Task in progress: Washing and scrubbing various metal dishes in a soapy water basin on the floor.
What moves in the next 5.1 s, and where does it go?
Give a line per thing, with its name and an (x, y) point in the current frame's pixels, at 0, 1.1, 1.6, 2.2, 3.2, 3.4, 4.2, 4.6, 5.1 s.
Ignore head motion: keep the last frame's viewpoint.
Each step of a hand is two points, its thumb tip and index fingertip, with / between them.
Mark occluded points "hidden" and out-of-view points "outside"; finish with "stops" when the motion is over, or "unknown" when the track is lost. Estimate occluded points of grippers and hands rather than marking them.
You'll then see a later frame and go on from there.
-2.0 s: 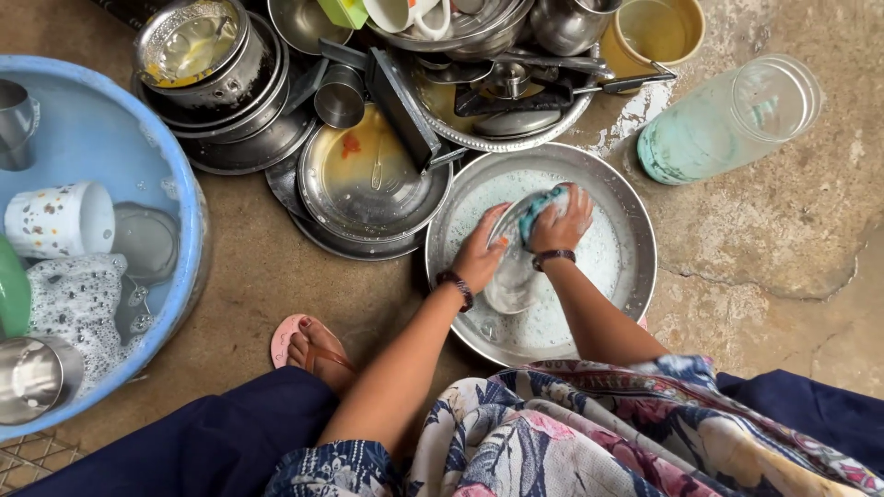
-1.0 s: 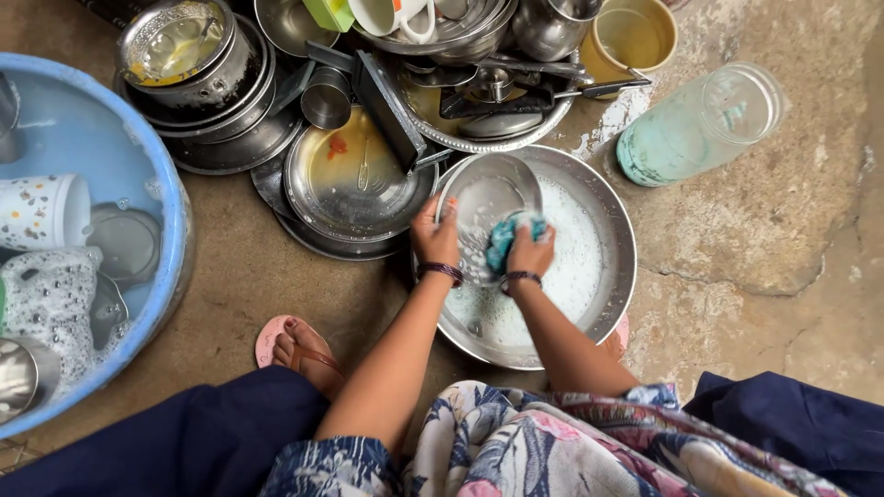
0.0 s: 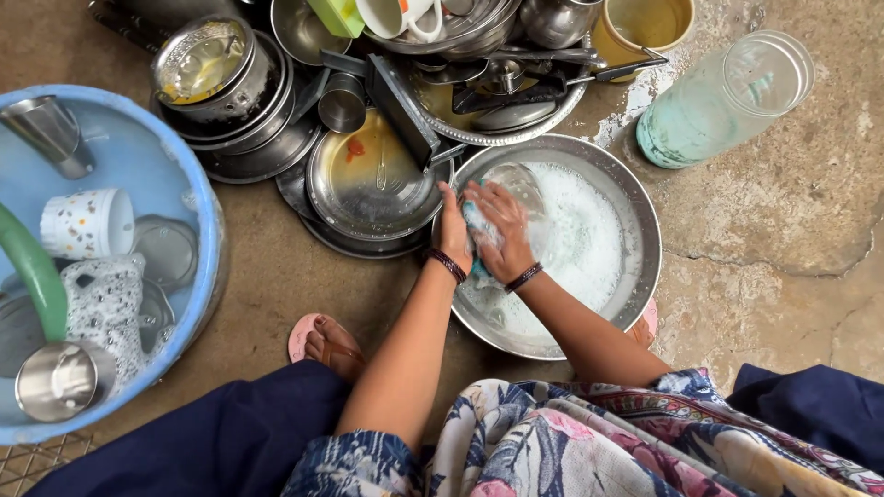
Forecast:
teal scrubbing cloth: (478, 228) (521, 214) (528, 221) (526, 209) (527, 221) (515, 252) (532, 255) stops
small steel plate: (508, 214) (515, 240) (514, 247) (506, 242) (475, 140) (297, 71) hidden hidden hidden
left hand: (437, 184)/(473, 188) (520, 238)/(512, 219) (529, 242)/(518, 208) (523, 241)/(511, 199) (483, 151)/(461, 138) (336, 95)/(307, 55) (198, 217)/(155, 193) (390, 71)/(392, 65) (357, 86)/(354, 82)
right hand: (476, 232)/(467, 195) (529, 205)/(526, 183) (541, 198)/(541, 181) (531, 193)/(534, 180) (537, 186)/(537, 173) (505, 239)/(507, 203) (505, 257)/(523, 214) (508, 267)/(520, 217) (505, 274)/(516, 224)

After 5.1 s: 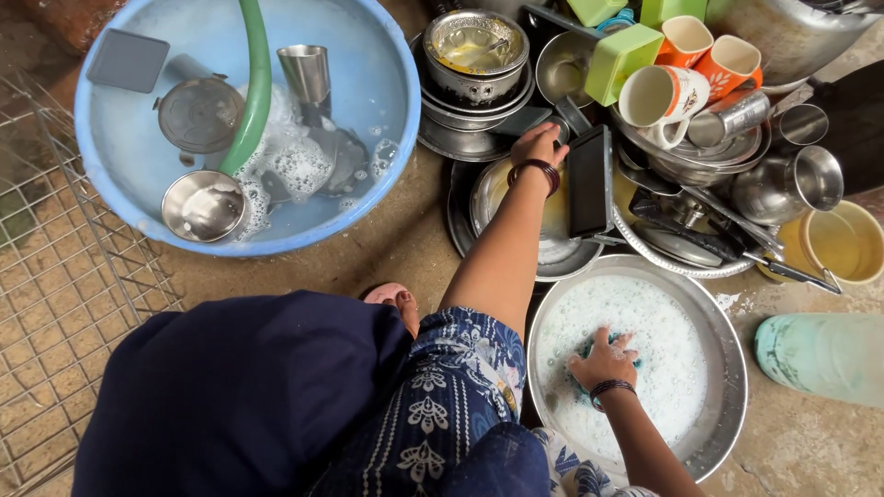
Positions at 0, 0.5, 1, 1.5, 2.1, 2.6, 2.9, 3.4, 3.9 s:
teal scrubbing cloth: (602, 362) (606, 361) (600, 365) (600, 354) (628, 344) hidden hidden hidden hidden
steel tumbler: (552, 133) (553, 132) (543, 141) (628, 315) (621, 332) (609, 374) (610, 373) (614, 381) (612, 363)
left hand: (557, 127)/(552, 122) (574, 138)/(567, 125) (503, 158)/(519, 154) (622, 266)/(628, 258) (611, 373)/(641, 322) (576, 389)/(625, 367) (596, 386)/(636, 354) (581, 394)/(634, 373) (585, 385)/(634, 361)
right hand: (574, 359)/(608, 323) (578, 359)/(613, 323) (583, 366)/(604, 327) (599, 371)/(607, 340) (645, 343)/(638, 332) (597, 409)/(602, 395) (580, 395)/(577, 376) (585, 406)/(579, 389) (590, 372)/(594, 355)

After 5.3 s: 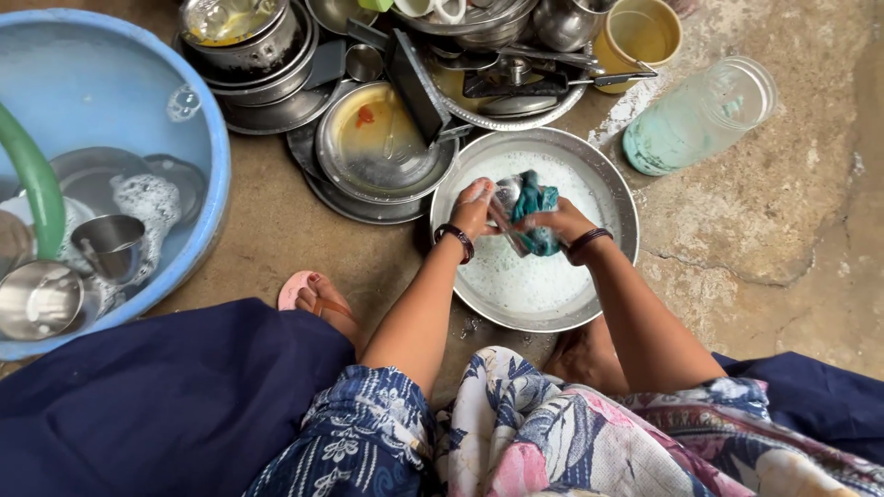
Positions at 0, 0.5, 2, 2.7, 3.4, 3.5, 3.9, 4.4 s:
teal scrubbing cloth: (535, 214) (529, 221) (513, 243) (501, 238) stops
steel tumbler: (506, 215) (503, 168) (81, 182) stops
steel plate with orange residue: (385, 142) (385, 142) (385, 142) (355, 158) (350, 157) stops
left hand: (491, 187)/(494, 182) (532, 180)/(498, 147) (375, 187)/(344, 189) (321, 193)/(304, 199) (300, 183)/(290, 187) (309, 193)/(287, 197) (305, 187)/(302, 194) (306, 184)/(307, 198)
right hand: (519, 232)/(528, 201) (517, 223)/(507, 201) (502, 277)/(512, 227) (495, 278)/(500, 225) stops

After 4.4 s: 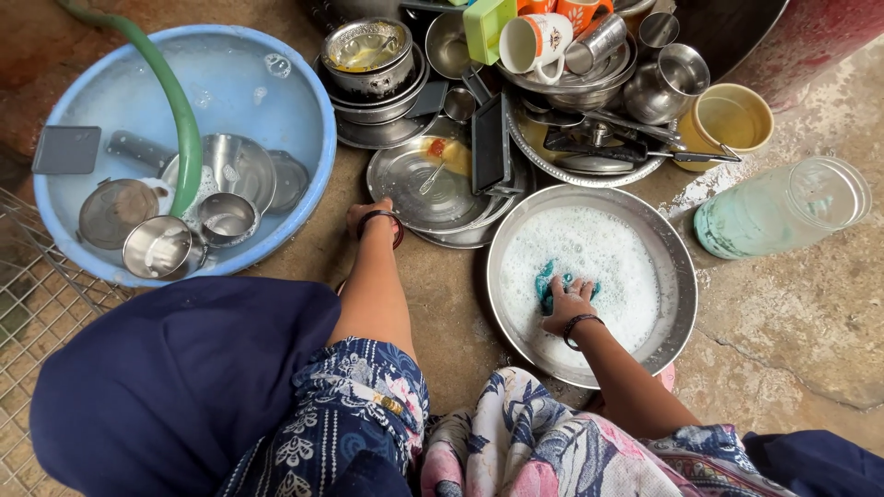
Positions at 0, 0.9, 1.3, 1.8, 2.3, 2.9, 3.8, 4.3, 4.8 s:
teal scrubbing cloth: (555, 286) (555, 288) (556, 290) (551, 266) (586, 240) (623, 234) (570, 276) (614, 287) (545, 227)
steel plate with orange residue: (431, 182) (446, 174) (510, 137) (554, 270) (567, 267) (594, 259) (556, 210) (550, 240) (570, 255)
left hand: (389, 199)/(387, 211) (412, 125)/(408, 120) (474, 104)/(470, 98) (528, 230)/(527, 216) (545, 236)/(544, 212) (572, 255)/(588, 218) (508, 191)/(510, 186) (525, 208)/(537, 203) (525, 198)/(535, 207)
right hand: (543, 325)/(557, 275) (547, 325)/(557, 277) (552, 316)/(562, 277) (552, 273)/(564, 242) (586, 245)/(609, 211) (641, 229)/(659, 223) (573, 267)/(586, 257) (583, 310)/(604, 267) (542, 238)/(550, 213)

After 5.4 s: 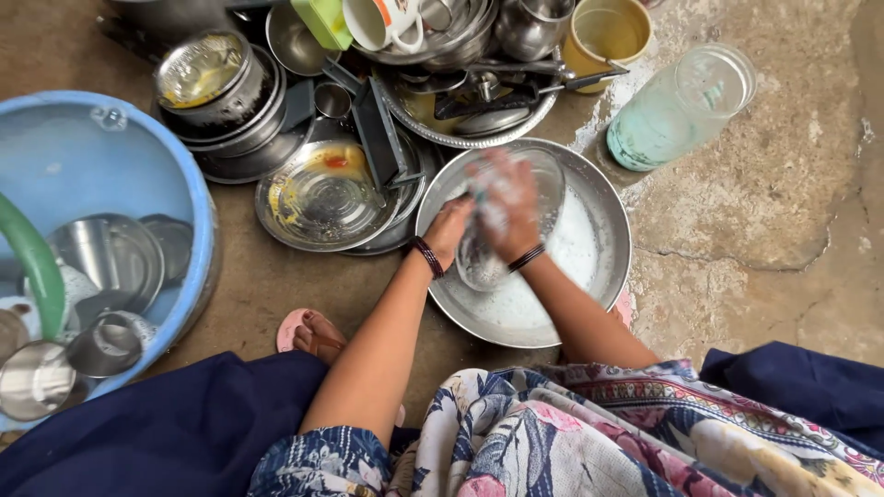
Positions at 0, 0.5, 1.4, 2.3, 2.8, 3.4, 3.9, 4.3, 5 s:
teal scrubbing cloth: (483, 191) (549, 238) (519, 238) (521, 244) (515, 246) (524, 246) (475, 236) (516, 212) (460, 253)
steel plate with orange residue: (511, 218) (524, 188) (153, 222) (103, 216) stops
steel plate with yellow stains: (329, 195) (329, 195) (329, 195) (329, 195) (331, 199) (388, 146) (495, 247) (489, 241) (496, 235)
left hand: (471, 199)/(485, 196) (501, 175)/(499, 153) (188, 226)/(175, 210) (207, 204)/(223, 199) (304, 226)/(289, 228) (345, 137)/(327, 138) (437, 201)/(450, 199) (458, 205)/(458, 188) (451, 205)/(451, 196)
right hand: (480, 198)/(468, 178) (569, 210)/(564, 206) (501, 253)/(509, 220) (497, 259)/(505, 224) (497, 259)/(504, 224) (519, 257)/(520, 229) (481, 240)/(484, 211) (512, 234)/(524, 193) (461, 271)/(453, 248)

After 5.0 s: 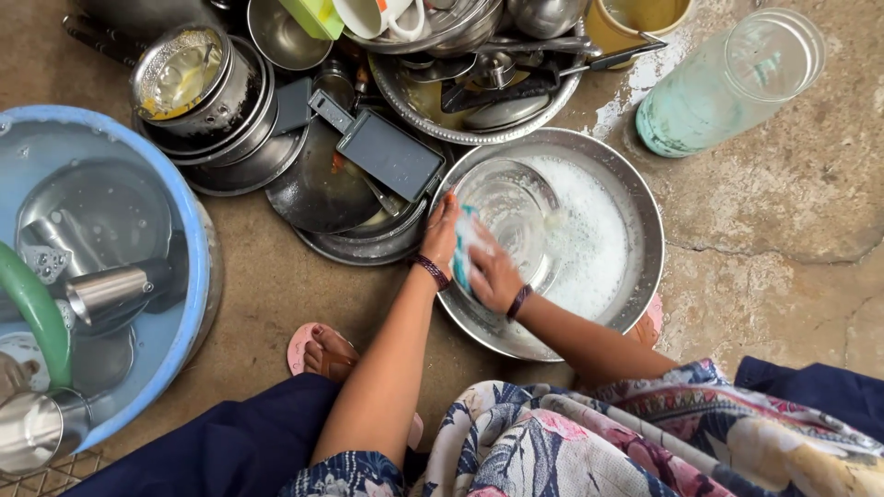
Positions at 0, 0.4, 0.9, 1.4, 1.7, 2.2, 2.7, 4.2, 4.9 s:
teal scrubbing cloth: (467, 248) (486, 216) (509, 187) (483, 197) (471, 244) (509, 191) (528, 190) (480, 204) (572, 225)
steel plate with yellow stains: (504, 228) (513, 232) (511, 226) (511, 221) (514, 218) (508, 253) (493, 244) (495, 210) (530, 217)
left hand: (456, 198)/(456, 187) (471, 199)/(469, 182) (465, 201)/(463, 181) (461, 205)/(461, 179) (451, 191)/(466, 187) (490, 204)/(493, 178) (486, 197)/(488, 176) (459, 181)/(457, 163) (516, 189)/(514, 193)
right hand: (469, 267)/(459, 243) (485, 235)/(487, 215) (501, 207)/(515, 183) (487, 223)/(486, 194) (472, 258)/(458, 222) (523, 203)/(518, 163) (543, 195)/(544, 155) (466, 240)/(471, 199) (552, 245)/(576, 208)

